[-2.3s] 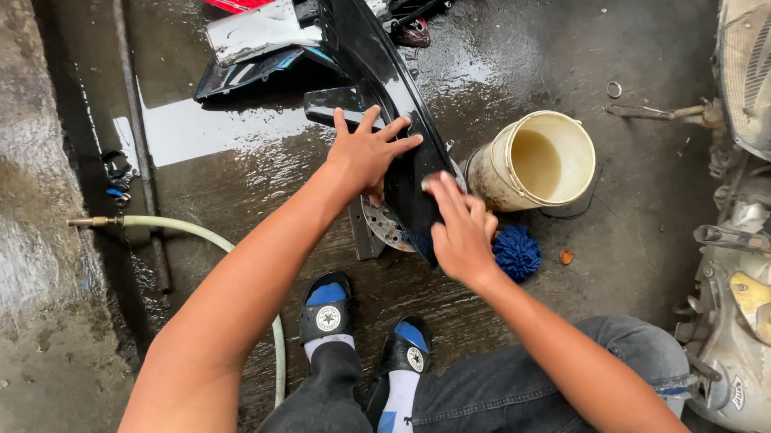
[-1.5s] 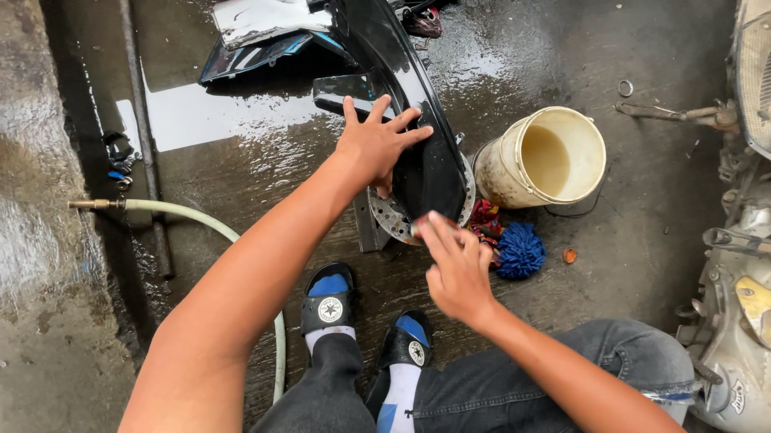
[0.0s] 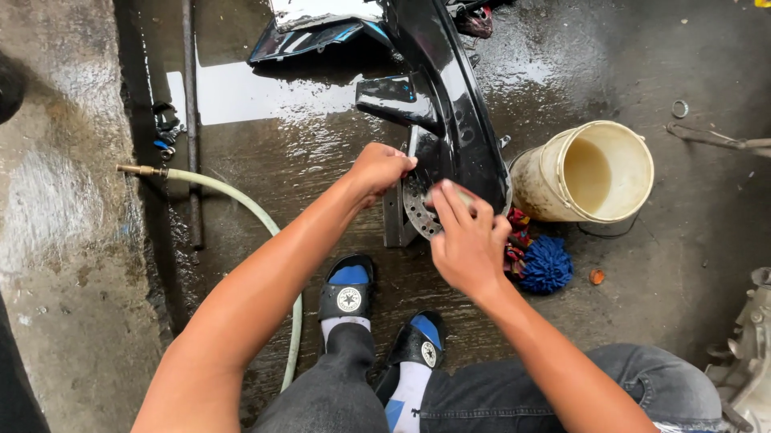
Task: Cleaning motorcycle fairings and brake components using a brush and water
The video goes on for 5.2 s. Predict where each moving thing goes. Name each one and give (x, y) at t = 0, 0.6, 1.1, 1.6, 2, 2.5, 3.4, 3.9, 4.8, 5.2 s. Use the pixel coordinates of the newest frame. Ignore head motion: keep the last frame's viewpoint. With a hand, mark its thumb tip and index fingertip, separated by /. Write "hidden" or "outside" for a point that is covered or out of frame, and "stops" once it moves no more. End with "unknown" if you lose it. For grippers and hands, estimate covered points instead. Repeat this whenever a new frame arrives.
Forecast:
long glossy black fairing: (448, 90) (446, 86) (439, 81) (436, 74) (433, 74) (432, 79) (436, 81) (435, 82) (439, 88) (441, 89)
small red scrub brush: (453, 195) (453, 178) (449, 153) (431, 133) (418, 135) (454, 202) (455, 145) (458, 190) (486, 228) (484, 185)
left hand: (409, 164)/(408, 171) (415, 173)/(410, 178) (411, 172)/(411, 176) (417, 189)/(416, 187) (418, 187)/(413, 193) (419, 167)/(408, 178) stops
right hand: (444, 236)/(435, 191) (442, 219)/(437, 172) (433, 198)/(426, 149) (431, 176)/(411, 132) (424, 166)/(403, 143) (453, 235)/(438, 195) (447, 180)/(440, 140) (458, 214)/(438, 177) (477, 269)/(463, 220) (477, 227)/(461, 181)

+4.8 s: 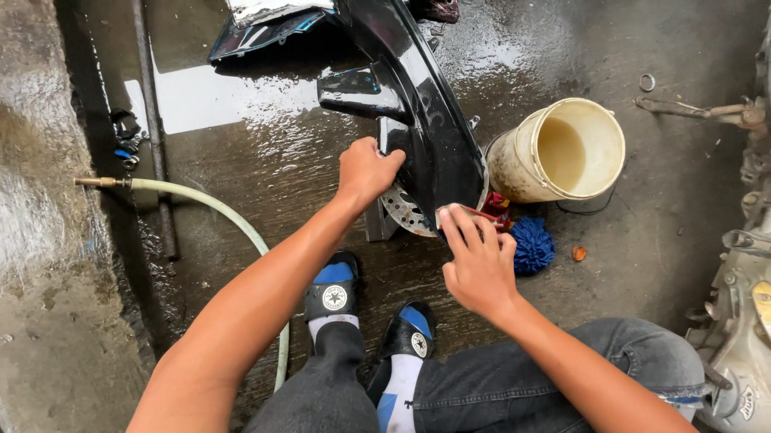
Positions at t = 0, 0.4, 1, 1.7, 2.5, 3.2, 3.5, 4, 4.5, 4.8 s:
small red scrub brush: (465, 215) (460, 172) (460, 200) (464, 206) (466, 185) (456, 156) (455, 147) (575, 166) (556, 180) (561, 146)
left hand: (397, 159)/(386, 169) (397, 159)/(385, 169) (397, 159)/(385, 170) (398, 158)/(384, 169) (399, 161)/(390, 169) (402, 160)/(388, 171) (400, 160)/(385, 171) (398, 160)/(379, 185) (404, 129)/(405, 134) (419, 101)/(428, 129)
right hand: (459, 257)/(441, 209) (456, 214)/(437, 170) (448, 249)/(433, 202) (454, 255)/(439, 206) (453, 226)/(439, 181) (446, 201)/(439, 156) (448, 195)/(436, 152) (589, 144)/(583, 139) (548, 159)/(549, 163) (559, 126)/(528, 129)

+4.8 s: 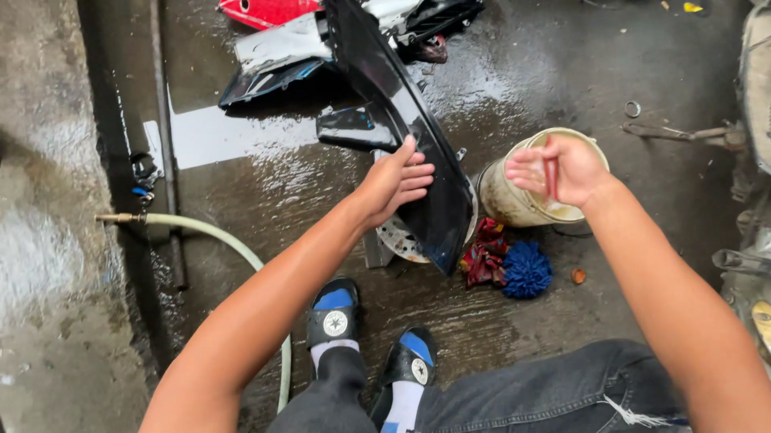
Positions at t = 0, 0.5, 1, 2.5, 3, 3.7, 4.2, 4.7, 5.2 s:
small red scrub brush: (551, 171) (461, 147) (470, 231) (437, 194) (432, 226) (444, 216) (446, 249) (439, 223) (436, 196)
left hand: (410, 134)/(421, 158) (423, 156)/(417, 149) (400, 181)/(371, 165) (397, 178)/(378, 168) (398, 177)/(378, 167) (398, 178)/(380, 169) stops
right hand: (547, 153)/(518, 155) (460, 161)/(462, 151) (472, 235)/(456, 228) (423, 232)/(416, 192) (429, 269)/(415, 224) (444, 257)/(429, 213) (457, 289)/(430, 247) (435, 267)/(415, 226) (426, 240)/(412, 198)

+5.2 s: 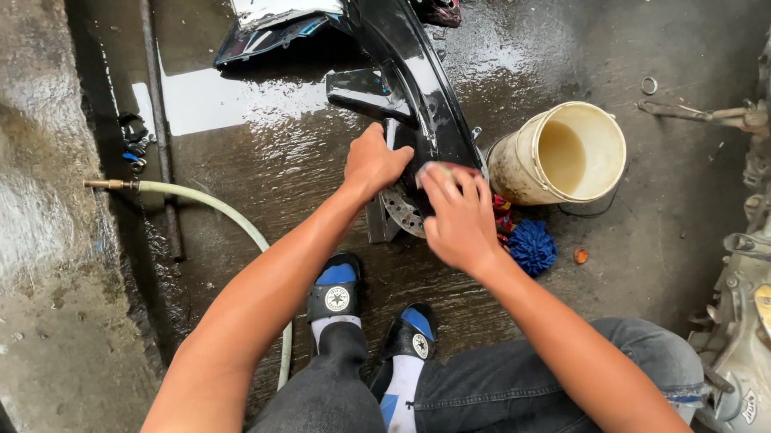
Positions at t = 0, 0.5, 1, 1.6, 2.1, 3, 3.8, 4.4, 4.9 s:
small red scrub brush: (448, 172) (446, 142) (452, 185) (459, 182) (462, 194) (448, 200) (428, 147) (413, 124) (401, 123)
left hand: (407, 153)/(392, 146) (409, 153)/(391, 144) (408, 154)/(393, 148) (408, 154)/(392, 146) (408, 154)/(392, 147) (406, 153)/(389, 144) (405, 161)/(395, 157) (397, 166)/(395, 156) (391, 163)/(389, 156)
right hand: (436, 216)/(423, 173) (428, 180)/(420, 139) (443, 227)/(432, 184) (447, 229)/(444, 177) (458, 244)/(450, 192) (438, 242)/(422, 195) (426, 188)/(415, 140) (411, 159)/(399, 119) (405, 159)/(387, 123)

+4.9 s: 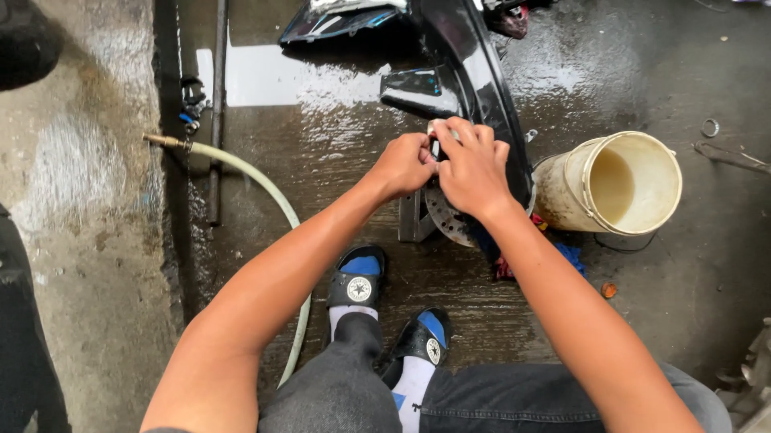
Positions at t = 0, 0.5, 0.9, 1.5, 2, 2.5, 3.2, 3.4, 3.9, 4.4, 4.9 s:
long glossy black fairing: (469, 77) (468, 86) (466, 98) (475, 82) (467, 87) (480, 86) (491, 91) (480, 93) stops
small red scrub brush: (449, 130) (548, 216) (623, 185) (623, 143) (624, 152) (616, 191) (563, 193) (551, 234) (502, 227) (498, 138) (498, 145)
left hand: (432, 169)/(431, 161) (444, 176)/(430, 165) (427, 178)/(415, 173) (482, 151)/(487, 120) (454, 160)/(444, 146) (464, 158)/(440, 147) (468, 152)/(460, 152) (480, 148)/(467, 149) (457, 158)/(438, 146) (454, 154)/(437, 142) (453, 153)/(438, 144)
right hand: (448, 166)/(436, 128) (565, 235)/(544, 207) (604, 180)/(589, 180) (606, 142)/(574, 141) (594, 157)/(595, 156) (613, 189)/(595, 175) (540, 211)/(559, 200) (539, 249)/(543, 234) (504, 252)/(489, 224) (491, 172)/(491, 132) (486, 180)/(488, 141)

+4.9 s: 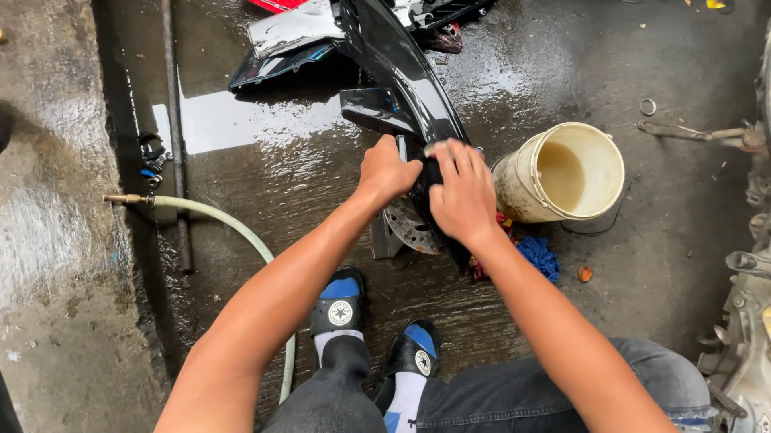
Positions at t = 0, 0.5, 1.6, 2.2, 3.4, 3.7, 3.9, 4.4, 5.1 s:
small red scrub brush: (446, 148) (449, 190) (462, 241) (462, 242) (455, 220) (454, 220) (453, 232) (449, 168) (453, 139)
right hand: (441, 181)/(436, 145) (452, 225)/(436, 185) (473, 285)/(452, 242) (465, 283)/(451, 237) (449, 266)/(443, 217) (450, 268)/(441, 221) (452, 276)/(441, 228) (441, 209)/(434, 169) (445, 182)/(440, 141)

